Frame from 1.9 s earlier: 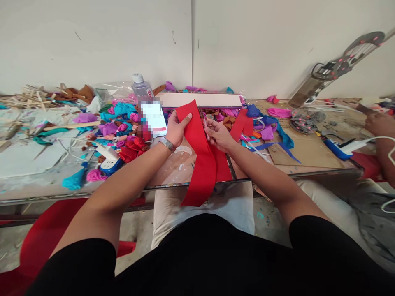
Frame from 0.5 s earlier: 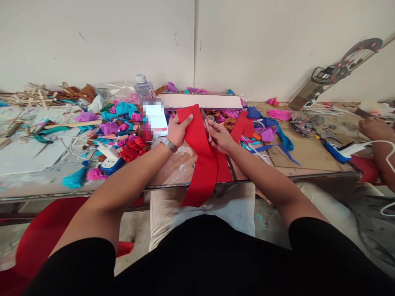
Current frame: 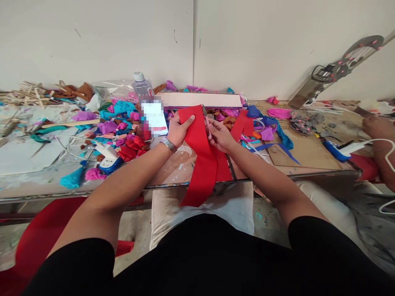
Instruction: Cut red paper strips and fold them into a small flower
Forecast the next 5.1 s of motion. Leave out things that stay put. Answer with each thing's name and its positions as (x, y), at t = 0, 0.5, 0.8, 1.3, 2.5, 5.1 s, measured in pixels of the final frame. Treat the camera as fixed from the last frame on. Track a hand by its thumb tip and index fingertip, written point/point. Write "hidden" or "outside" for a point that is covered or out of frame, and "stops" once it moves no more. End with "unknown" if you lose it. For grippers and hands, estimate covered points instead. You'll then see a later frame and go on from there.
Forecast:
wide red paper strip: (203, 155) (204, 155) (204, 155) (206, 156) (207, 156) (199, 100)
long red paper strip: (222, 164) (222, 164) (222, 164) (222, 164) (222, 164) (206, 139)
right hand: (208, 124)/(206, 125) (205, 127)/(202, 127) (204, 129)/(205, 131) (202, 127)/(206, 132) (203, 126)/(206, 129) (190, 118)/(191, 116)

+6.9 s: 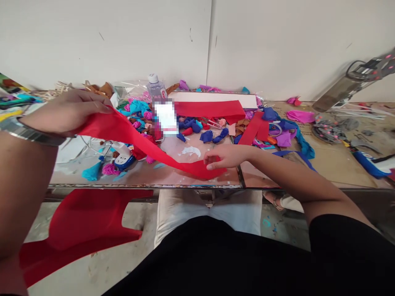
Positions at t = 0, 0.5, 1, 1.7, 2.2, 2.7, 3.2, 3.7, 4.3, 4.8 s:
long red paper strip: (148, 148) (145, 137) (162, 141) (162, 139) (169, 144) stops
right hand: (207, 169)/(207, 166) (208, 165)/(209, 165) (212, 154)/(216, 154) (215, 153)/(216, 153) (219, 151)/(220, 150) (218, 149)/(219, 149) (217, 148)/(219, 149) (215, 148)/(217, 148) stops

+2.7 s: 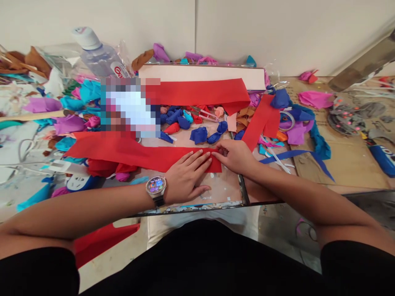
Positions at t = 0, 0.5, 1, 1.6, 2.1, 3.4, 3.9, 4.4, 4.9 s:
right hand: (214, 154)/(216, 153) (213, 151)/(215, 152) (210, 153)/(212, 151) (215, 156)/(210, 154) (213, 156)/(209, 155) stops

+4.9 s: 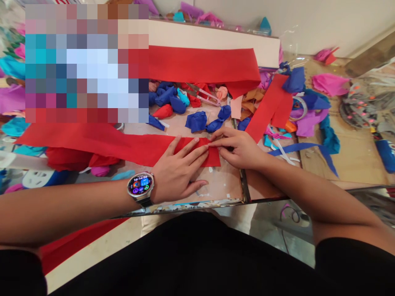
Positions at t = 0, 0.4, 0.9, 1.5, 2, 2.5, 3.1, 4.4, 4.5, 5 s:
right hand: (221, 147)/(207, 148) (221, 148)/(208, 148) (221, 148)/(208, 148) (221, 148)/(209, 149) (225, 149)/(216, 153) (227, 146)/(219, 152) (226, 147)/(219, 153) (221, 148)/(208, 149) stops

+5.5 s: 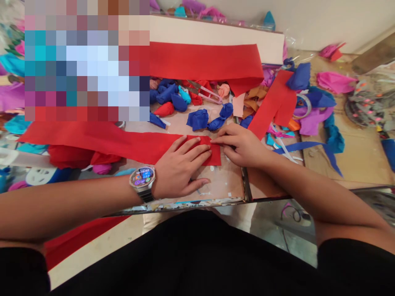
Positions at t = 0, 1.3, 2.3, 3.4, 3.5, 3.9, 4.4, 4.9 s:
right hand: (223, 145)/(210, 144) (221, 143)/(207, 139) (226, 143)/(214, 147) (224, 148)/(207, 147) (224, 148)/(209, 148) (226, 148)/(216, 151) (225, 147)/(218, 151) (226, 145)/(208, 144)

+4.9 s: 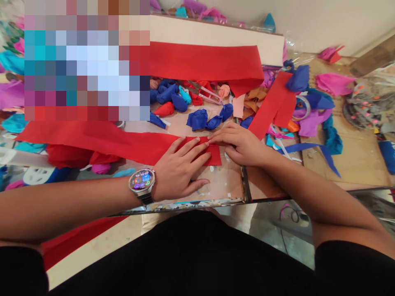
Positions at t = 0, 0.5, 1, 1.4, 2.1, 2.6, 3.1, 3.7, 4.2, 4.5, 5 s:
right hand: (226, 145)/(208, 145) (226, 144)/(210, 148) (228, 144)/(219, 152) (229, 141)/(217, 147) (229, 142)/(218, 148) (229, 145)/(217, 150) (227, 147)/(210, 149) (225, 148)/(208, 148) (225, 148)/(207, 149) (226, 149)/(212, 152) (226, 149)/(214, 153)

